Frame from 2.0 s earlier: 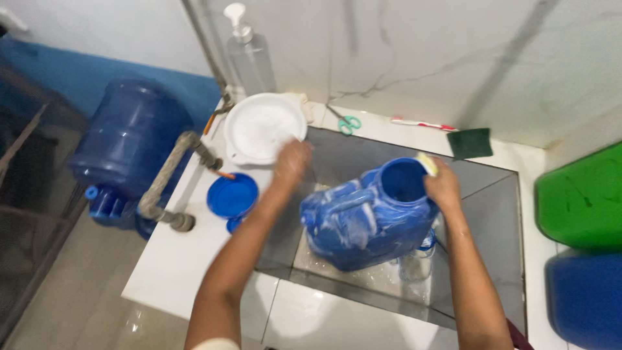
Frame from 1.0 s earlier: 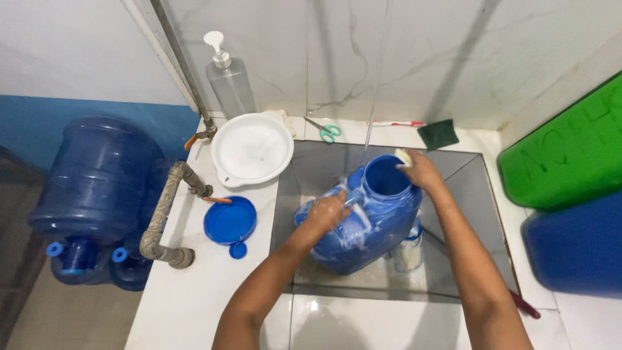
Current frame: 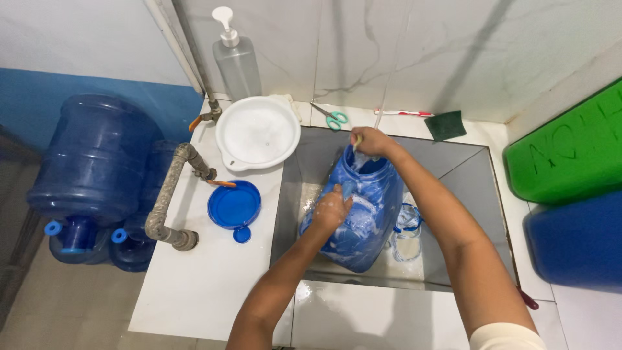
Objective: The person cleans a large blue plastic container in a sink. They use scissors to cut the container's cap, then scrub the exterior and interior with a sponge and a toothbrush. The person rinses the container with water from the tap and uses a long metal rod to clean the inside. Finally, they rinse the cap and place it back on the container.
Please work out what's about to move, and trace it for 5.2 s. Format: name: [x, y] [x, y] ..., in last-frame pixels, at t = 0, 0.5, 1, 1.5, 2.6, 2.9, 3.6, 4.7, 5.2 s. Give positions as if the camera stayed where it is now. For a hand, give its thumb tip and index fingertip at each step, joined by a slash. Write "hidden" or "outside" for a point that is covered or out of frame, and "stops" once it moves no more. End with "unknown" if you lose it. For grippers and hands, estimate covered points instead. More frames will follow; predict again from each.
blue plastic jerrycan: [360, 209] [356, 209] [354, 211] [362, 204] [359, 211] [350, 221] [324, 210] [272, 202] [272, 202]
yellow and green sponge: [358, 142] [357, 137] [271, 140] [312, 140] stops
red and white toothbrush: [403, 113] [403, 113] [403, 113] [403, 113] [400, 125] [308, 150] [432, 162] [434, 185] [400, 178]
left hand: [351, 199]/[337, 190] [345, 194]/[332, 186] [344, 194]/[331, 186] [349, 185]/[338, 172] [346, 197]/[332, 192] [344, 199]/[332, 191] [257, 220]/[251, 206] [183, 194]/[180, 191] [184, 194]/[181, 185]
right hand: [358, 149]/[355, 145] [355, 135]/[367, 145] [308, 119]/[307, 120] [370, 145]/[366, 146] [421, 131]/[419, 128] [331, 157]/[321, 147] [453, 178]/[444, 165] [445, 207]/[439, 189] [407, 204]/[405, 193]

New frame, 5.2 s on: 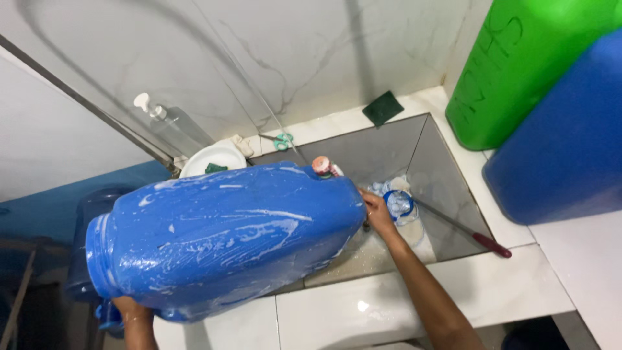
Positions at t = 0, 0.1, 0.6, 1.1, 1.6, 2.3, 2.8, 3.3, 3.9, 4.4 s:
blue plastic jerrycan: [228, 238] [223, 242] [232, 242] [248, 243] [262, 247] [261, 254] [248, 254] [243, 262] [232, 255] [240, 258]
red and white toothbrush: [342, 175] [342, 175] [349, 179] [361, 179] [363, 193] [364, 185] [366, 180] [365, 197] [367, 203] [363, 191]
left hand: [141, 258]/[137, 252] [139, 262]/[136, 255] [137, 263]/[134, 258] [151, 263]/[148, 264] [156, 260]/[152, 257] [155, 265]/[153, 259] [151, 270]/[148, 269] [157, 270]/[152, 266] [159, 271]/[152, 263] [160, 273]/[150, 261]
right hand: [354, 196]/[350, 187] [355, 189]/[349, 181] [363, 196]/[353, 181] [389, 192]/[365, 179] [387, 199]/[364, 188] [390, 188]/[374, 183] [382, 185]/[374, 186] [379, 211]/[370, 203] [389, 212]/[369, 199] [382, 196]/[361, 186]

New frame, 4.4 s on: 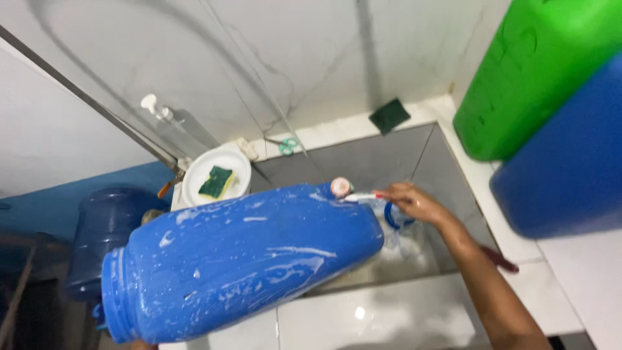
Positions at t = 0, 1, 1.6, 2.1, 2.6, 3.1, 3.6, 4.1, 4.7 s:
blue plastic jerrycan: [243, 261] [333, 215] [331, 211] [333, 217] [349, 218] stops
red and white toothbrush: [369, 196] [332, 130] stops
long metal bottle brush with maroon handle: [481, 249] [444, 225] [409, 193] [471, 123] [340, 210] [339, 201] [373, 198] [367, 190] [382, 195]
left hand: [163, 274]/[153, 262] [304, 207]/[299, 200] [311, 203]/[304, 201] [323, 198]/[320, 195] [347, 216]/[347, 209] [341, 219]/[340, 210] stops
right hand: [389, 203]/[368, 192] [470, 268]/[479, 244] [472, 161]/[479, 168] outside/[580, 116] [400, 150]/[400, 166] [393, 187]/[396, 205] [414, 195]/[421, 213] [385, 202]/[392, 215] [403, 211]/[408, 224]

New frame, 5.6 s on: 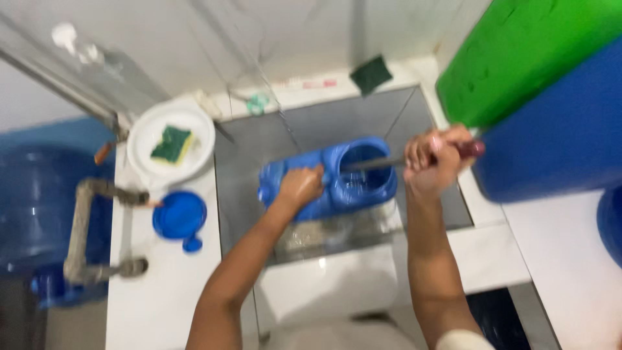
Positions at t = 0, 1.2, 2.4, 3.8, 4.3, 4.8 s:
blue plastic jerrycan: [328, 179] [340, 179] [318, 181] stops
long metal bottle brush with maroon handle: [384, 162] [408, 89] [361, 170] [355, 161] [355, 165] [348, 160]
left hand: [322, 164]/[318, 157] [340, 168]/[339, 165] [310, 174]/[310, 168] [312, 176]/[310, 170] [310, 174]/[309, 167] [316, 177]/[315, 169]
right hand: [418, 141]/[426, 152] outside [402, 130]/[382, 143] [408, 107]/[379, 128] [387, 136]/[371, 147] [394, 136]/[370, 144]

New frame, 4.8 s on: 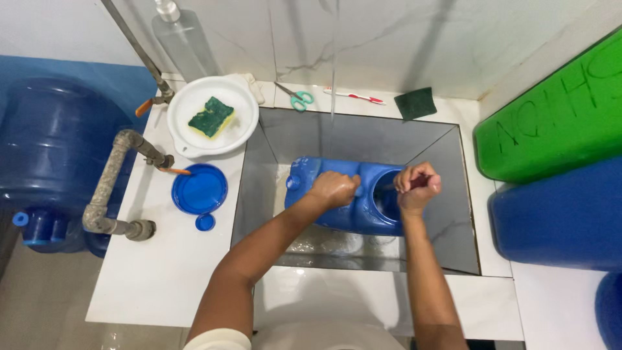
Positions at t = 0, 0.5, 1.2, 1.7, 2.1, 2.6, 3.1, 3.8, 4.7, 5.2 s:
blue plastic jerrycan: [348, 196] [355, 200] [375, 192] [341, 191] [333, 190] [317, 194] [330, 189] [336, 184] [320, 183] [372, 183]
red and white toothbrush: [355, 95] [355, 95] [355, 95] [355, 95] [355, 95] [355, 95] [355, 95] [355, 95] [362, 85] [400, 179]
long metal bottle brush with maroon handle: [394, 186] [398, 193] [591, 182] [442, 217] [408, 222] stops
left hand: [349, 192]/[350, 184] [352, 192]/[352, 184] [381, 174]/[380, 167] [336, 174]/[323, 166] [328, 167]/[313, 164] [298, 177]/[288, 178] [322, 161]/[311, 145] [330, 160]/[320, 141] [312, 170]/[297, 168] [377, 180]/[371, 171]
right hand: [450, 175]/[419, 176] [462, 167]/[428, 172] outside [529, 227]/[501, 219] [365, 139]/[358, 138] [329, 120]/[322, 127] [322, 113]/[320, 124] [325, 115]/[323, 124] [375, 101]/[376, 99] [412, 213]/[405, 186]

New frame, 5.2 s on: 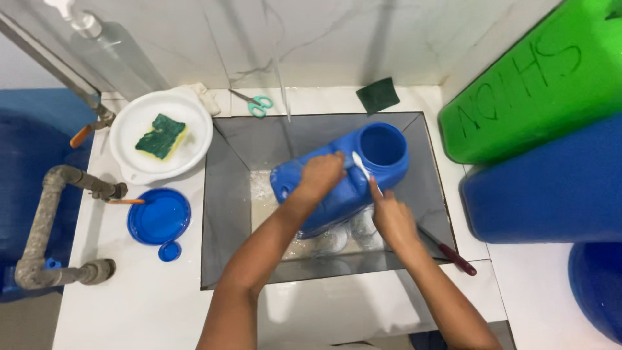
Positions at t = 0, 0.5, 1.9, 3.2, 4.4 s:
blue plastic jerrycan: [340, 180] [340, 182] [346, 191] [293, 194] [315, 183]
red and white toothbrush: [366, 173] [362, 166] [367, 173] [330, 102] [330, 102]
left hand: [344, 177]/[338, 167] [343, 179]/[336, 168] [348, 183]/[346, 177] [269, 185]/[255, 182] [306, 153]/[294, 139]
right hand: [383, 205]/[373, 179] [374, 199]/[369, 171] [380, 211]/[374, 184] [286, 119]/[283, 126] [289, 120]/[285, 127]

